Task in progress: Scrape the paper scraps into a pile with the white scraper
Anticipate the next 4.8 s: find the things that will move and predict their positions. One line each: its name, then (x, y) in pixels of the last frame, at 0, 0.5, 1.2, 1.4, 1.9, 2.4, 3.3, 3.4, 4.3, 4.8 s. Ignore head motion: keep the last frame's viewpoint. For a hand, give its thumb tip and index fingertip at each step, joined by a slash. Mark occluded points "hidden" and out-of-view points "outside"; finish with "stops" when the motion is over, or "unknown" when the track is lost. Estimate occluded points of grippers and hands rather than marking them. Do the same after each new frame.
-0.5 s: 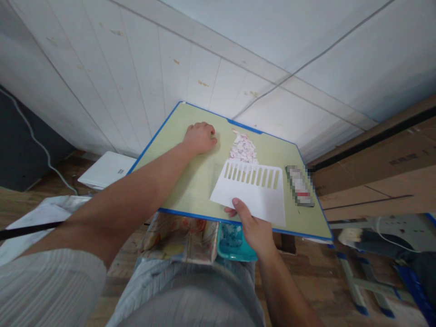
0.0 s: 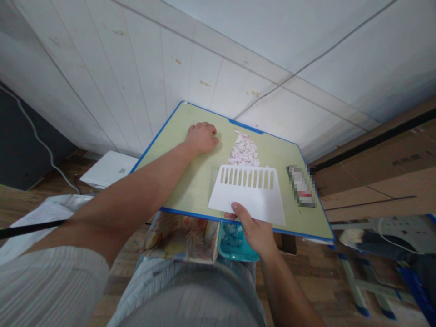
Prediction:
white slotted plastic scraper: (247, 193) (247, 194) (250, 193) (254, 192) (247, 190) (246, 189) (244, 138) (244, 142) (255, 135) (296, 152)
left hand: (214, 139)/(216, 135) (214, 139)/(215, 135) (214, 139)/(214, 134) (214, 139)/(214, 135) (209, 135)/(209, 134) (198, 139)/(199, 137) (209, 135)/(211, 134) stops
right hand: (231, 203)/(230, 215) (232, 206)/(230, 219) (235, 206)/(234, 217) (239, 204)/(239, 218) (232, 200)/(236, 208) (232, 202)/(236, 205) (236, 149)/(235, 151) (238, 154)/(236, 155) (246, 140)/(246, 138) (282, 159)/(284, 158)

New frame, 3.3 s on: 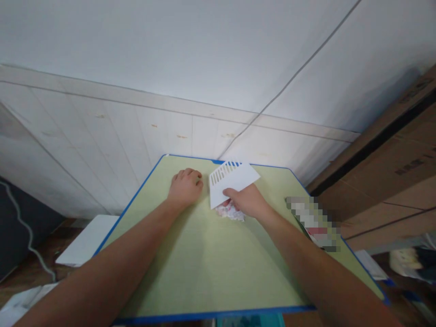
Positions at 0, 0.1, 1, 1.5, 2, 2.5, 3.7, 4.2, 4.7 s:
white slotted plastic scraper: (231, 180) (233, 184) (244, 172) (292, 182) (292, 186) (293, 236) (290, 249) (300, 225) (253, 184)
right hand: (225, 194)/(224, 197) (229, 198)/(227, 202) (236, 179)/(236, 177) (280, 192)/(282, 191) (279, 195)/(280, 198) (275, 246)/(278, 264) (283, 270)/(287, 276) (274, 230)/(275, 244) (242, 201)/(248, 211)

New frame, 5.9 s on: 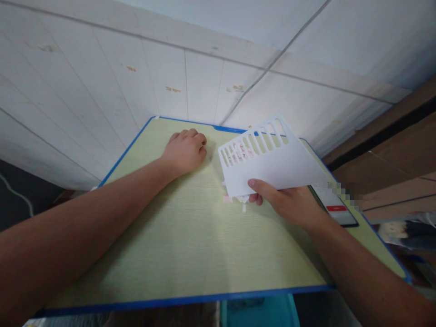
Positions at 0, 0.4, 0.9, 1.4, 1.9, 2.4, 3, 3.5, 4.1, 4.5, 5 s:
white slotted plastic scraper: (267, 163) (269, 162) (263, 165) (267, 164) (254, 188) (255, 199) (250, 203) (255, 179) (266, 171) (259, 180) (255, 188)
right hand: (243, 182)/(259, 200) (246, 182)/(257, 201) (244, 185)/(255, 202) (244, 186)/(261, 204) (246, 218)/(265, 227) (253, 237)/(270, 241) (249, 238)/(265, 244) (234, 216)/(257, 225) (239, 208)/(262, 220) (239, 218)/(258, 226) (234, 237)/(256, 238)

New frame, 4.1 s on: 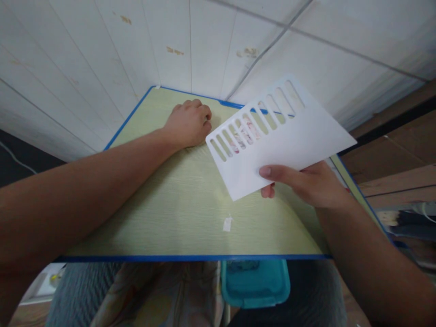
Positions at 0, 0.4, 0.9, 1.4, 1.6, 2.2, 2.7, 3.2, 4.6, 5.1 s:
white slotted plastic scraper: (275, 141) (265, 154) (261, 160) (259, 176) (255, 185) (268, 154) (245, 170) (235, 183) (285, 133) (281, 135)
right hand: (244, 178)/(265, 192) (241, 190)/(260, 198) (236, 205)/(258, 209) (258, 220)/(275, 223) (256, 224)/(272, 226) (246, 185)/(267, 194) (223, 210)/(248, 218) (218, 229)/(237, 236) (266, 158)/(274, 171) (259, 158)/(267, 175)

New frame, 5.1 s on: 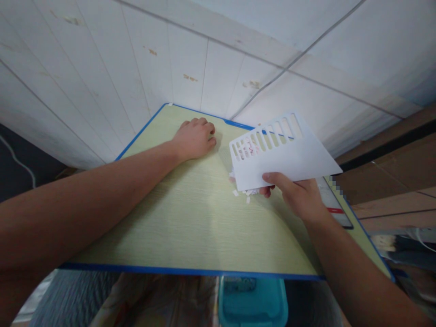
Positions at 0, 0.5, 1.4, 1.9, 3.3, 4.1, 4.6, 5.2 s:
white slotted plastic scraper: (281, 156) (285, 155) (258, 170) (262, 171) (234, 197) (256, 175) (282, 154) (278, 156)
right hand: (260, 175)/(268, 192) (264, 174)/(275, 190) (238, 194)/(253, 212) (241, 191)/(255, 207) (219, 234)/(237, 255) (233, 203)/(248, 224) (255, 170)/(261, 186) (253, 175)/(261, 189)

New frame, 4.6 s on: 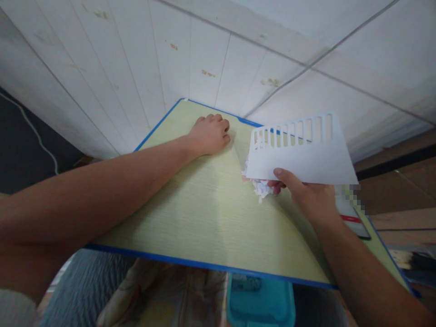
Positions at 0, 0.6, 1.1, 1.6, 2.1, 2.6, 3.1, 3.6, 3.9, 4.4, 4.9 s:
white slotted plastic scraper: (300, 154) (295, 156) (295, 157) (292, 158) (287, 160) (291, 157) (279, 168) (282, 167) (273, 175) (255, 194) (273, 175)
left hand: (225, 135)/(227, 133) (225, 136)/(228, 132) (225, 138)/(228, 132) (225, 135)/(227, 132) (225, 136)/(228, 132) (225, 135)/(227, 133) (226, 136)/(229, 131) (227, 136)/(229, 131) (226, 136)/(228, 131) (233, 137)/(230, 131) (234, 140)/(229, 132)
right hand: (269, 169)/(274, 185) (266, 174)/(274, 189) (266, 174)/(274, 188) (262, 175)/(274, 193) (261, 180)/(273, 198) (262, 175)/(273, 193) (253, 189)/(268, 204) (257, 184)/(275, 203) (249, 196)/(267, 216) (236, 227)/(255, 250) (246, 199)/(261, 223)

